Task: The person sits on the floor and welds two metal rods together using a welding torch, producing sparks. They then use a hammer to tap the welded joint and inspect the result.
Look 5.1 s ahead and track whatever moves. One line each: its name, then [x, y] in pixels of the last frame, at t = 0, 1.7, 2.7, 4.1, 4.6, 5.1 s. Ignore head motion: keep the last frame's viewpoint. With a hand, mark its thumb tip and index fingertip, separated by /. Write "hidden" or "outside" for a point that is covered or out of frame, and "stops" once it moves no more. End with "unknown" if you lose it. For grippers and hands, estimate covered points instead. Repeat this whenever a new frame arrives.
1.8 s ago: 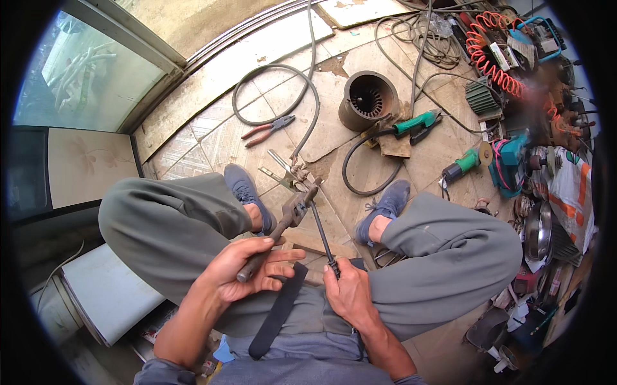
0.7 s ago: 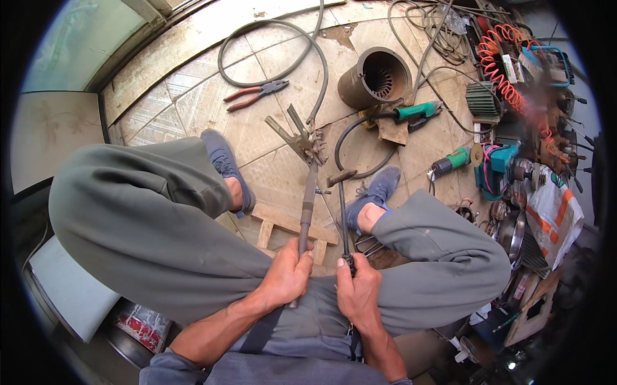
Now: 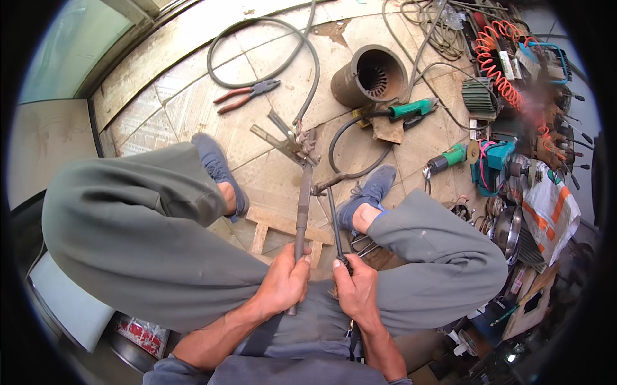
metal tap wrench with rod handles: [306, 189] [309, 189] [306, 195] [311, 196] [319, 167] [308, 156]
chipping hammer with spring handle: [335, 223] [284, 211] stops
green welding electrode holder: [413, 109] [512, 143] [353, 215] [360, 214] [357, 200] [347, 190]
metal ground clamp with cable: [286, 141] [291, 141] [285, 147] [290, 146] [302, 104] [289, 109]
left hand: [308, 257]/[310, 252] [311, 237]/[318, 234] [314, 227]/[312, 239] [321, 244]/[324, 243] [320, 226]/[323, 215] [302, 197]/[308, 212]
right hand: [339, 261]/[339, 266] [471, 162]/[469, 157] [346, 240]/[354, 238] [349, 237]/[354, 232] [350, 231]/[354, 227] [341, 218]/[343, 217]

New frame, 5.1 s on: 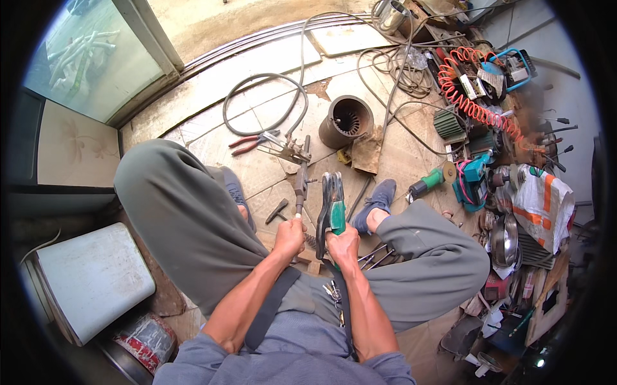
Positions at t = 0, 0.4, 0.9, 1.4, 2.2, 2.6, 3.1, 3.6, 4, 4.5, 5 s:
right hand: [330, 231]/[332, 232] [325, 229]/[327, 230] [320, 228]/[320, 233] [319, 227]/[320, 233] [320, 227]/[321, 232] [319, 227]/[320, 230] [320, 227]/[320, 230] [320, 227]/[321, 230] [332, 219]/[330, 225] [332, 221]/[330, 225] [329, 224]/[329, 228]

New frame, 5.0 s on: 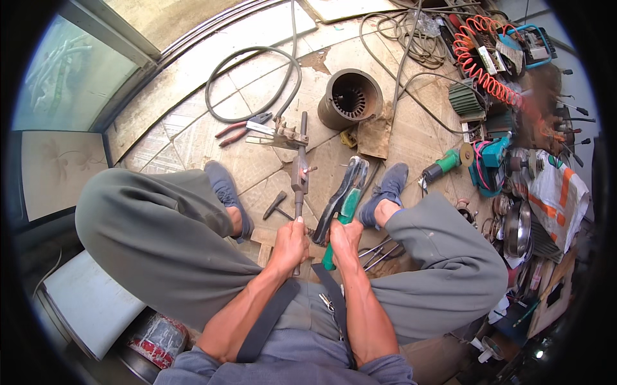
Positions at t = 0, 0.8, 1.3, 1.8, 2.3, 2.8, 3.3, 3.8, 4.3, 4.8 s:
metal tap wrench with rod handles: [300, 174] [300, 174] [297, 176] [282, 192] [286, 184] [291, 178] [292, 177] stops
chipping hammer with spring handle: [283, 214] [283, 214] [283, 214] [294, 220] [302, 217] [328, 214] [315, 212] [319, 209] [315, 205] [316, 204]
green welding electrode holder: [349, 199] [406, 141] [406, 130] stops
metal ground clamp with cable: [280, 136] [278, 136] [274, 136] [265, 151] [264, 141] [273, 134] [275, 132] [272, 135] stops
left hand: [300, 215]/[306, 232] [297, 220]/[303, 237] [294, 223]/[299, 242] [279, 253]/[285, 252] [289, 244]/[295, 240] [298, 230]/[301, 228] [297, 226]/[299, 231] stops
right hand: [333, 220]/[333, 225] [396, 147]/[405, 153] [399, 141]/[411, 139] [301, 240]/[301, 236] [320, 232]/[325, 226] [344, 237]/[347, 242] [321, 228]/[322, 240] [317, 226]/[321, 235] stops

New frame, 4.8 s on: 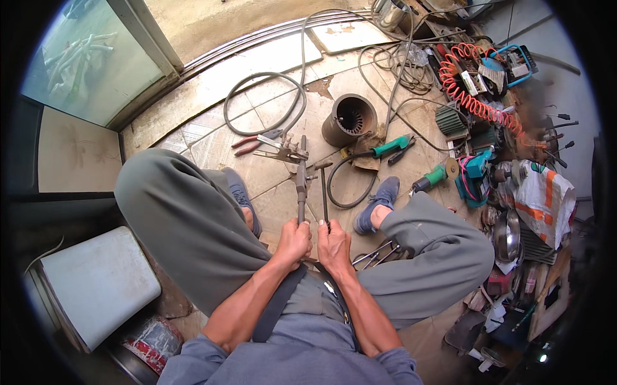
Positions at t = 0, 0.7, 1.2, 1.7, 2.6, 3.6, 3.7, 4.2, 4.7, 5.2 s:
chipping hammer with spring handle: [325, 195] [327, 196] [333, 191] [332, 190] [320, 191] [351, 178] [350, 178] [332, 180] [326, 181] [334, 178]
metal ground clamp with cable: [283, 148] [281, 157] [280, 159] [282, 158] [278, 161] [312, 174] [311, 175] [308, 173] stops
left hand: [306, 221]/[308, 227] [308, 222]/[311, 225] [308, 228]/[309, 230] [308, 240]/[307, 238] [308, 245]/[308, 245] [276, 220]/[279, 224] [274, 219]/[276, 223] [274, 219]/[276, 223] [277, 220]/[281, 225] [279, 222]/[283, 227]
right hand: [320, 223]/[324, 232] [324, 222]/[329, 231] [332, 222]/[331, 235] [328, 230]/[328, 243] [323, 232]/[325, 241] [341, 219]/[331, 235] [339, 220]/[330, 236] [320, 223]/[314, 238] [315, 225]/[309, 240] [321, 220]/[316, 236]

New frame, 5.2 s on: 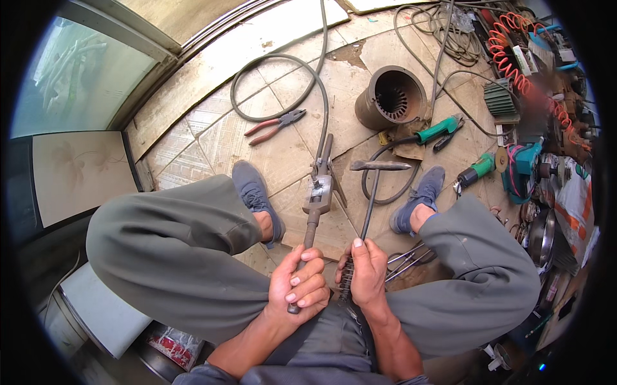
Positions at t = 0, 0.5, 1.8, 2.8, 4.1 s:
chipping hammer with spring handle: [371, 204] [361, 207] [351, 224] [352, 222] [390, 209]
metal ground clamp with cable: [333, 180] [327, 176] [303, 159] [304, 166] [305, 169]
left hand: [298, 245]/[302, 258] [301, 246]/[303, 259] [334, 261]/[327, 270] [333, 260]/[329, 270] [331, 254]/[333, 265]
right hand: [350, 241]/[343, 259] [345, 243]/[338, 260] [351, 260]/[358, 267] [351, 260]/[357, 265] [372, 248]/[369, 260]

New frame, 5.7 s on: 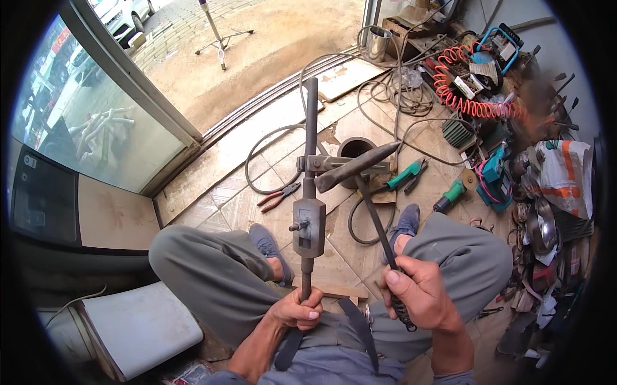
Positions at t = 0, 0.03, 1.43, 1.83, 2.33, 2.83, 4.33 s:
metal tap wrench with rod handles: [308, 227] [310, 228] [324, 235] [335, 235] [333, 231] [331, 226] [272, 234]
chipping hammer with spring handle: [374, 217] [373, 219] [358, 247] [385, 241] [391, 233] [402, 220] [287, 233]
metal ground clamp with cable: [328, 166] [329, 166] [354, 179] [361, 182] [355, 183] [352, 188] [313, 92]
left hand: [315, 317]/[300, 309] [316, 317]/[301, 309] [324, 315]/[310, 307] [328, 317]/[314, 307] [328, 313]/[313, 304] [331, 303]/[318, 298] [302, 297]/[289, 298]
right hand: [378, 279]/[384, 297] [378, 280]/[384, 298] [384, 284]/[393, 284] [396, 287]/[401, 289] [399, 282]/[404, 288] [400, 263]/[404, 273] [322, 79]/[314, 96]

